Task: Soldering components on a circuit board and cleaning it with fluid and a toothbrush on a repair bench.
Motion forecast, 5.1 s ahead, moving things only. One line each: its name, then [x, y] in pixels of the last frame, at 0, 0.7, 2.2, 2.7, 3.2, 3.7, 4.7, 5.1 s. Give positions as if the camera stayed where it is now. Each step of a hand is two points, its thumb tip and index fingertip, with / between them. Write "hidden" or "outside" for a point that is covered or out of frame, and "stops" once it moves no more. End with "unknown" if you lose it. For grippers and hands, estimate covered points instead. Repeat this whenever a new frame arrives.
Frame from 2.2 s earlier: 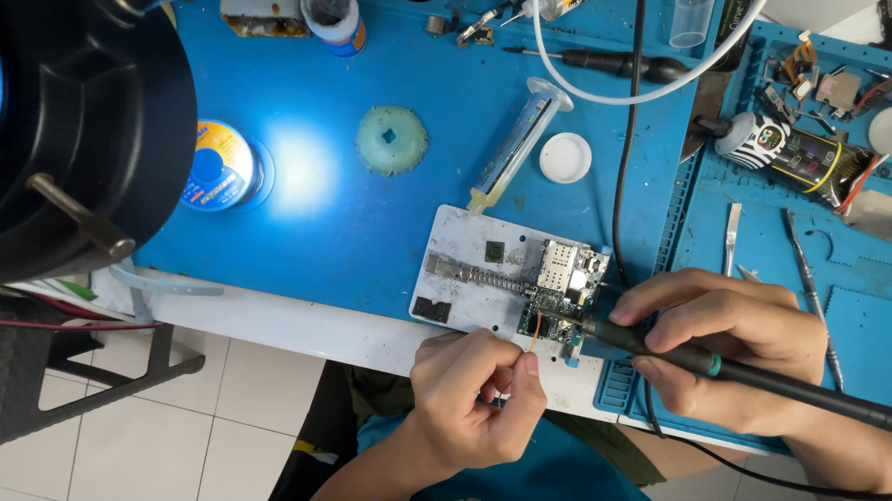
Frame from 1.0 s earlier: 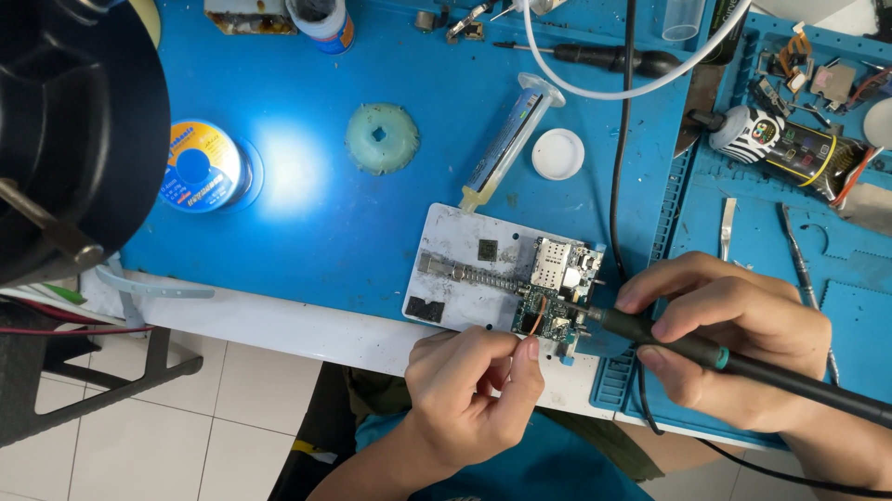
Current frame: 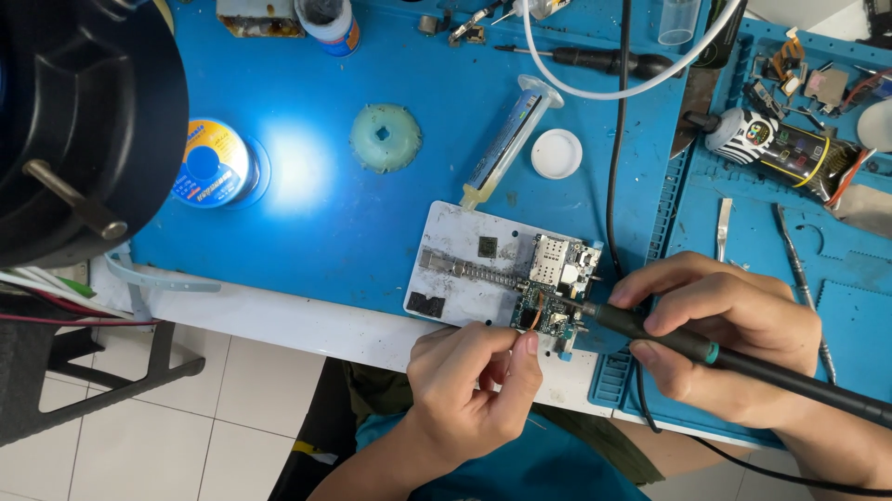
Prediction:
left hand: [533, 340]/[523, 354] [531, 343]/[520, 359] [530, 342]/[520, 367] [529, 340]/[520, 366] [531, 343]/[521, 364] [527, 352]/[509, 378] stops

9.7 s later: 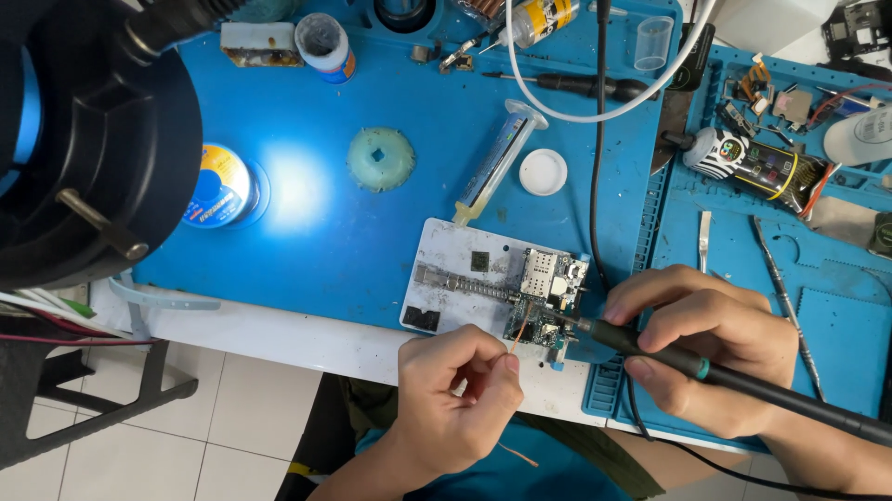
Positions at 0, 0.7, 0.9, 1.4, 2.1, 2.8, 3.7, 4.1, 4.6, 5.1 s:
black soldering iron with teal ring: [702, 369] [693, 361] [695, 359] [700, 357] [703, 361] [726, 358] [707, 358] stops
right hand: [631, 360]/[647, 344] [622, 356]/[638, 340] [623, 353]/[642, 340] [630, 352]/[644, 337] [631, 354]/[645, 340] [650, 349]/[662, 338] [634, 353]/[649, 340] stops

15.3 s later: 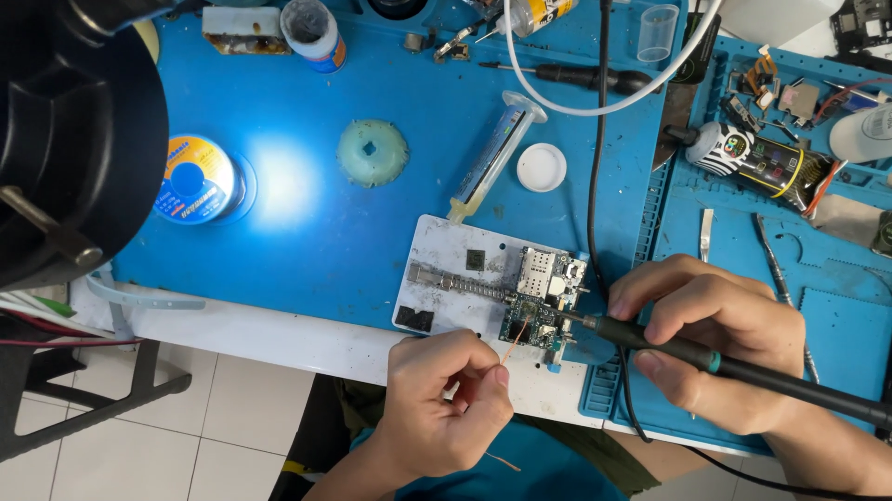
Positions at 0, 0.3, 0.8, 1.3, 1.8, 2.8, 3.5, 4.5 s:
black soldering iron with teal ring: [715, 362] [706, 361] [708, 359] [720, 360] [713, 359] [775, 360] [700, 377] [702, 371]
left hand: [506, 375]/[485, 399] [503, 372]/[482, 400] [503, 372]/[486, 399] [502, 374]/[485, 401] [505, 372]/[484, 399] [502, 376]/[491, 411] [507, 374]/[492, 401] [522, 370]/[509, 398]
right hand: [638, 352]/[655, 339] [633, 355]/[648, 336] [633, 354]/[650, 337] [642, 349]/[658, 339] [638, 350]/[654, 336] [699, 332]/[715, 313] [616, 364]/[638, 357] [619, 366]/[639, 352]

